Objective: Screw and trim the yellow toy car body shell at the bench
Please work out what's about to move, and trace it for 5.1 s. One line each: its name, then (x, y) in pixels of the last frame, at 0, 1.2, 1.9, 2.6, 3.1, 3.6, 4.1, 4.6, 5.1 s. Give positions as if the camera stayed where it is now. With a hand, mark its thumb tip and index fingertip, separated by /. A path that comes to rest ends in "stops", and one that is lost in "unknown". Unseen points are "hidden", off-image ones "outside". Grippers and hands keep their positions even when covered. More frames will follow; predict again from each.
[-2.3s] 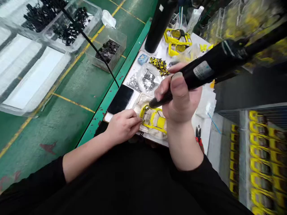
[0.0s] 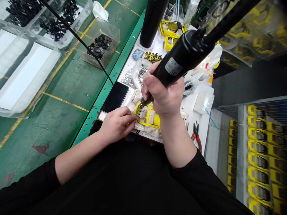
black electric screwdriver: (173, 66) (215, 99) (204, 103) (198, 93) (182, 84) (176, 85) (166, 84) stops
yellow toy car body shell: (149, 116) (148, 118) (145, 115) (145, 118) (145, 118) (145, 119) (146, 121) stops
right hand: (145, 73)/(150, 77) (198, 101)/(184, 93) (183, 107)/(172, 99) (164, 102)/(163, 90) (145, 93)/(149, 84) (141, 91)/(145, 86) (131, 99)/(135, 90) (134, 102)/(138, 96) (130, 107)/(138, 99)

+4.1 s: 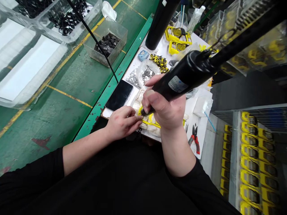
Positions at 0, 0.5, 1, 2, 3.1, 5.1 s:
black electric screwdriver: (177, 82) (179, 84) (178, 84) (252, 15) stops
yellow toy car body shell: (149, 119) (150, 120) (150, 120) (158, 114) (198, 169) (201, 172)
red-handled pliers: (194, 137) (194, 137) (194, 137) (194, 137) (202, 149) (208, 154)
left hand: (140, 122)/(142, 118) (140, 121)/(142, 119) (140, 121)/(142, 118) (141, 122)/(144, 119) (219, 148)/(198, 135) (215, 165)/(203, 139)
right hand: (146, 94)/(148, 86) (148, 96)/(149, 93) (146, 100)/(148, 95) (161, 128)/(169, 105) (186, 155)/(195, 145) (197, 156)/(195, 147)

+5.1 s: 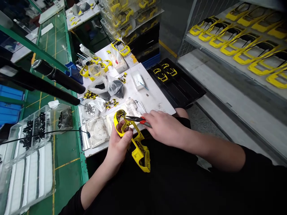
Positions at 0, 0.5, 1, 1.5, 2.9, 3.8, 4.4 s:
yellow toy car body shell: (133, 141) (118, 131) hidden hidden (113, 124) (115, 125) (116, 126)
red-handled pliers: (140, 120) (131, 139) (127, 141) (128, 143) (158, 107) stops
left hand: (129, 130)/(124, 118) (117, 154)/(106, 114) unknown
right hand: (147, 124)/(144, 118) (141, 138)/(131, 129) (139, 138)/(127, 130) (136, 142)/(128, 135) (124, 127)/(121, 113) (124, 121)/(120, 113) (124, 121)/(121, 113)

